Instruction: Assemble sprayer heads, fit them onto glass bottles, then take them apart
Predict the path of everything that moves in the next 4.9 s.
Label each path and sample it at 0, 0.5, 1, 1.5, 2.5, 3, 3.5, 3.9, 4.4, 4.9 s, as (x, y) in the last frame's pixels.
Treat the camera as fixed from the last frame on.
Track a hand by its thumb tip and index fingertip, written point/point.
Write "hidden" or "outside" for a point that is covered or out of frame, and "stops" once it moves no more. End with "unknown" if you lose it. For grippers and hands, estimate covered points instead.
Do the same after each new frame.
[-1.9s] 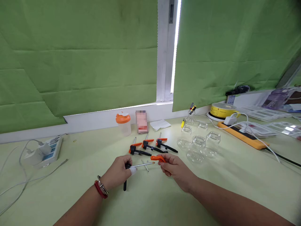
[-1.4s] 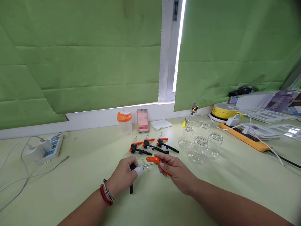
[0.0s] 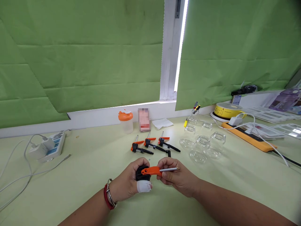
black sprayer body with metal tube: (142, 174) (145, 177) (142, 178) (130, 158) (143, 169) (144, 172) (150, 185) (152, 190) stops
orange trigger lever: (152, 171) (149, 172) (147, 173) (135, 152) (148, 162) (148, 164) (158, 180) (161, 186) (161, 187) (163, 188)
thin metal plunger rod: hidden hidden hidden (145, 162) (153, 191) (155, 178) (157, 166) (157, 169) (155, 171) (155, 173)
left hand: (153, 187)/(149, 172) (147, 179)/(153, 170) (142, 160)/(151, 165) (128, 147)/(135, 150) (141, 155)/(147, 163) (144, 157)/(149, 170) (151, 166)/(155, 180) (154, 171)/(159, 183) (155, 170)/(157, 182) (153, 168)/(158, 180)
right hand: (161, 174)/(159, 169) (158, 177)/(155, 172) (157, 178)/(151, 171) (155, 189)/(145, 175) (156, 225)/(155, 224) (158, 191)/(153, 195) (163, 157)/(162, 156) (159, 161)/(160, 161) (158, 168)/(157, 168) (155, 170)/(157, 170)

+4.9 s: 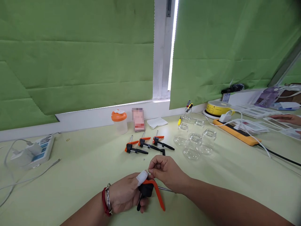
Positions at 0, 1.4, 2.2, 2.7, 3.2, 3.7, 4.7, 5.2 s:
black sprayer body with metal tube: (146, 190) (137, 164) (129, 160) (132, 163) (133, 165) (133, 166) (138, 162) (140, 162)
orange trigger lever: (157, 188) (141, 156) (130, 151) (134, 152) (137, 153) (137, 153) (134, 161) (139, 158)
black sprayer handle: (163, 152) hidden (159, 156) (154, 169) (151, 169) (152, 171) (148, 175) (151, 187)
left hand: (147, 169)/(152, 181) (144, 167)/(144, 165) (137, 162)/(134, 158) (141, 171)/(137, 160) (144, 174)/(140, 163) (143, 173)/(139, 163) (147, 180)/(137, 150) (152, 194)/(137, 150)
right hand: (149, 171)/(151, 170) (160, 151)/(159, 155) (162, 159)/(159, 158) (157, 170)/(151, 170) (156, 171)/(150, 172) (156, 172)/(150, 174) (148, 180)/(144, 186) (146, 185)/(148, 194)

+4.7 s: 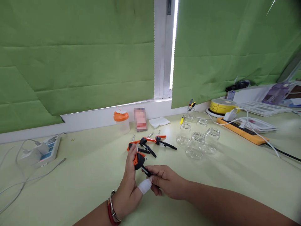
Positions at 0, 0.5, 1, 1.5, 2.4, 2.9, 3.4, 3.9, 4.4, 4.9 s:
black sprayer body with metal tube: (140, 161) (142, 161) (143, 160) (141, 159) (141, 161) (141, 161) (136, 164) (136, 174) (140, 182) (141, 183)
orange trigger lever: (136, 159) (141, 157) (140, 156) (140, 154) (139, 156) (140, 156) (133, 170) (124, 186) (128, 192) (127, 193)
black sprayer handle: (149, 174) (151, 185) (152, 186) (153, 185) (152, 184) (152, 184) (143, 177) hidden hidden hidden
small metal nut: hidden hidden hidden hidden hidden hidden hidden (146, 158) (149, 166) (146, 165)
left hand: (148, 179)/(138, 149) (154, 193)/(138, 149) (156, 194)/(142, 151) (157, 197)/(145, 153) (153, 189)/(148, 157) (154, 187)/(148, 156) (148, 181)/(139, 152) (135, 163)/(140, 161) (140, 167)/(145, 167) (141, 169)/(146, 168)
right hand: (149, 179)/(146, 185) (148, 184)/(150, 193) (148, 181)/(147, 190) (148, 180)/(145, 186) (149, 179)/(143, 181) (147, 178)/(142, 180) (148, 174)/(141, 169) (149, 160)/(147, 163) (153, 166)/(152, 168) (147, 166)/(145, 166)

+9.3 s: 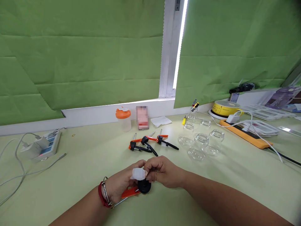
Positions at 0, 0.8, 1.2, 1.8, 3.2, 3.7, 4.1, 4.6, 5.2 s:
right hand: (148, 180)/(146, 179) (148, 181)/(144, 181) (149, 178)/(144, 181) (146, 183)/(146, 179) (147, 186)/(151, 177) stops

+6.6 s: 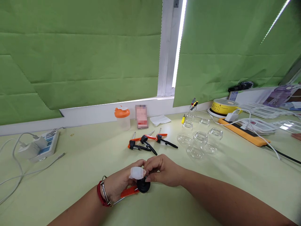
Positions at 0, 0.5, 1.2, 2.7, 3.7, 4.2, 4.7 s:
black sprayer body with metal tube: (143, 185) (143, 184) (136, 153) (131, 148) (132, 178) (137, 177) (137, 178)
orange trigger lever: (129, 191) (129, 192) (137, 161) hidden hidden hidden hidden
assembled black and orange sprayer head: (134, 145) (134, 145) (134, 145) (135, 146) (138, 174) (141, 173) (142, 175)
assembled black and orange sprayer head: (145, 141) (145, 141) (145, 141) (142, 146) (144, 170) (146, 169) (146, 172)
assembled black and orange sprayer head: (161, 139) (161, 139) (161, 139) (156, 142) (154, 168) (153, 169) hidden
left hand: (147, 173)/(147, 172) (147, 173)/(147, 174) (155, 194)/(136, 149) (131, 155)/(133, 142) (139, 187)/(149, 157) stops
right hand: (146, 182)/(144, 179) (146, 183)/(143, 179) (144, 179)/(147, 186) (155, 155)/(148, 147) (153, 188)/(143, 159) (148, 185)/(141, 158) unknown

